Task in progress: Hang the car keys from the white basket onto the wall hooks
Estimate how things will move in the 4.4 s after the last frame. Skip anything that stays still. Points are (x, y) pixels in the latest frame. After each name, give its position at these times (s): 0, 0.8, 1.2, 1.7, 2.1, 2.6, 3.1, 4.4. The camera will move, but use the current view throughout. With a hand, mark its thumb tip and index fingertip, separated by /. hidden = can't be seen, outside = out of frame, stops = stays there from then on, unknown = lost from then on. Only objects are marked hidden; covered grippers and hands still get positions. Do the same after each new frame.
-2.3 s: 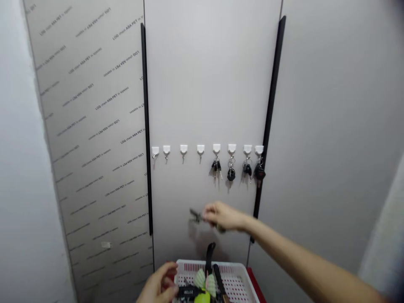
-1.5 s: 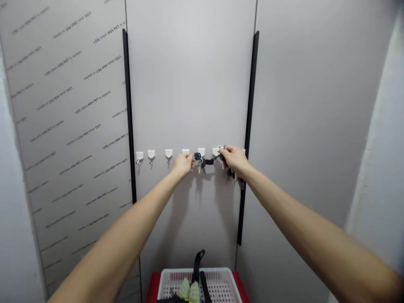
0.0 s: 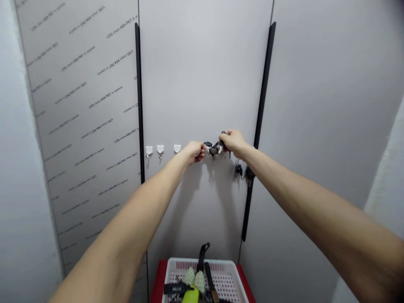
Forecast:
green charm keychain with black strap: (193, 284) (193, 284) (193, 284) (193, 284) (193, 284) (193, 284) (193, 284) (188, 297)
small black-headed key bunch: (238, 172) (238, 172) (238, 172) (240, 161) (240, 140) (238, 142) hidden hidden
large black car key bunch: (249, 175) (249, 175) (254, 171) (263, 162) (255, 149) (264, 173) hidden hidden
black car keys on ring: (221, 147) (227, 228) hidden hidden hidden hidden hidden hidden
left hand: (204, 149)/(206, 151) (215, 234)/(216, 248) (231, 204)/(228, 198) (243, 157)/(237, 158) (248, 144)/(243, 141) (241, 145)/(237, 140) (209, 268)/(208, 264) (189, 293)/(186, 294)
right hand: (220, 140)/(220, 140) (228, 216)/(227, 221) (251, 179)/(248, 177) (264, 156)/(259, 157) (252, 140)/(251, 142) (257, 164)/(257, 166) (224, 247)/(227, 263) (197, 280)/(199, 280)

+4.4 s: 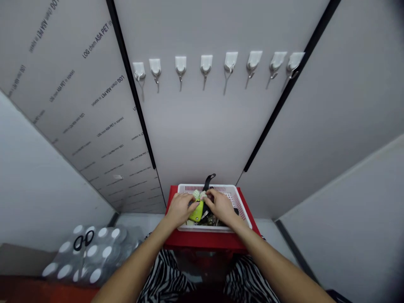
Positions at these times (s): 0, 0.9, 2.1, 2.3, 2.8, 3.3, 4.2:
green charm keychain with black strap: (198, 206) (205, 194) (199, 202) (198, 198) (169, 168) (147, 125) (156, 140)
left hand: (199, 204)/(197, 204) (193, 185)/(200, 192) (200, 188)/(200, 188) (193, 180)/(190, 174) (161, 124)/(163, 123) (124, 71)/(124, 74) (140, 100)/(140, 100)
right hand: (205, 197)/(206, 197) (216, 179)/(217, 183) (195, 174)/(194, 170) (190, 171)/(189, 174) (162, 139)/(167, 148) (136, 86)/(141, 99) (145, 108)/(147, 118)

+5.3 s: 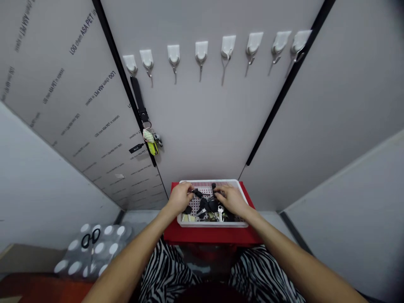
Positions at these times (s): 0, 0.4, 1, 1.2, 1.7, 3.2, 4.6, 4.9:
black fob with braided strap: (214, 195) (214, 194) (210, 181) (208, 178) (164, 121) (159, 117) stops
keys with silver clip: hidden hidden hidden hidden hidden (196, 202) (183, 112) (177, 91)
left hand: (191, 195)/(194, 193) (192, 201)/(197, 199) (213, 183)/(215, 184) (209, 182)/(208, 182) (169, 114)/(170, 119) (188, 198)/(193, 196) (173, 98)/(171, 89) (177, 91)/(174, 79)
right hand: (217, 193)/(214, 192) (213, 192)/(214, 192) (209, 170)/(207, 169) (209, 168)/(207, 170) (158, 102)/(161, 102) (197, 207)/(194, 200) (178, 96)/(177, 101) unknown

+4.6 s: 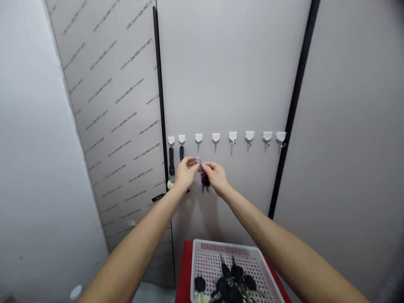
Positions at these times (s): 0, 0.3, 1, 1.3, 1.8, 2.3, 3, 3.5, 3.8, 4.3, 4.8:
keys with silver clip: (204, 175) (200, 158) (199, 165) stops
small black-headed key bunch: hidden hidden hidden hidden (224, 275) (229, 263) (220, 215) (215, 154) (215, 158) stops
keyring with gold charm: hidden hidden hidden hidden (239, 294) (239, 294) (239, 294) (239, 294) (239, 294) (239, 294) (234, 279)
left hand: (199, 166)/(197, 161) (200, 160)/(198, 152) (222, 284)/(224, 272) (215, 286)/(221, 282) (214, 278)/(217, 275) (225, 263)/(229, 257) (214, 218)/(216, 213) (212, 162)/(212, 153) (211, 194)/(212, 185) (221, 289)/(225, 274) (214, 263)/(217, 251)

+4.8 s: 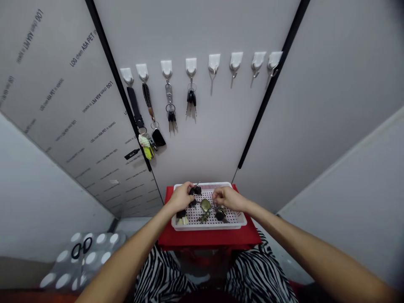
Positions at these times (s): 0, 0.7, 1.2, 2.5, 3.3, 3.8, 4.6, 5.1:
keyring with gold charm: (206, 207) (211, 166) (210, 124) (212, 109) (209, 106) stops
large black car key bunch: hidden (200, 203) (200, 203) (200, 203) (198, 201) (194, 198) (212, 175) (232, 113)
black and silver key bunch: hidden (187, 203) (187, 203) (187, 203) (185, 201) (184, 200) (195, 220) (195, 220)
left hand: (192, 199)/(195, 190) (205, 156)/(208, 154) (211, 104)/(210, 107) (206, 107)/(207, 99) (188, 204)/(192, 199) (189, 195)/(189, 193) (196, 181)/(197, 178) (226, 113)/(228, 112)
right hand: (217, 202)/(215, 203) (215, 151)/(214, 147) (218, 100)/(214, 99) (222, 80)/(220, 77) (199, 204)/(194, 200) (201, 195)/(193, 194) (214, 168)/(212, 170) (237, 104)/(234, 107)

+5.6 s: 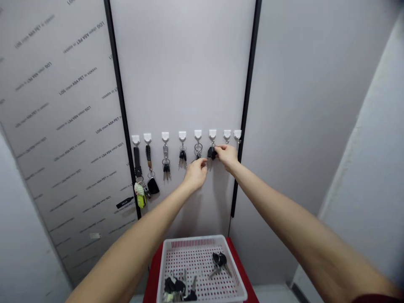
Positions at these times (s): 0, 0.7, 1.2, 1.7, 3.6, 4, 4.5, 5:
large black car key bunch: (213, 163) (213, 154) stops
black and silver key bunch: (182, 289) (183, 288) (185, 287) (185, 252) (227, 153) stops
black car keys on ring: (219, 262) (219, 262) (219, 262) (219, 262) (219, 262) (217, 262) (210, 238) (241, 154)
left hand: (205, 169)/(208, 162) (179, 288)/(183, 284) (179, 285)/(184, 280) (184, 249)/(182, 245) (177, 268)/(186, 262) (191, 280)/(197, 269) (185, 238)/(188, 233) (225, 193)/(229, 185)

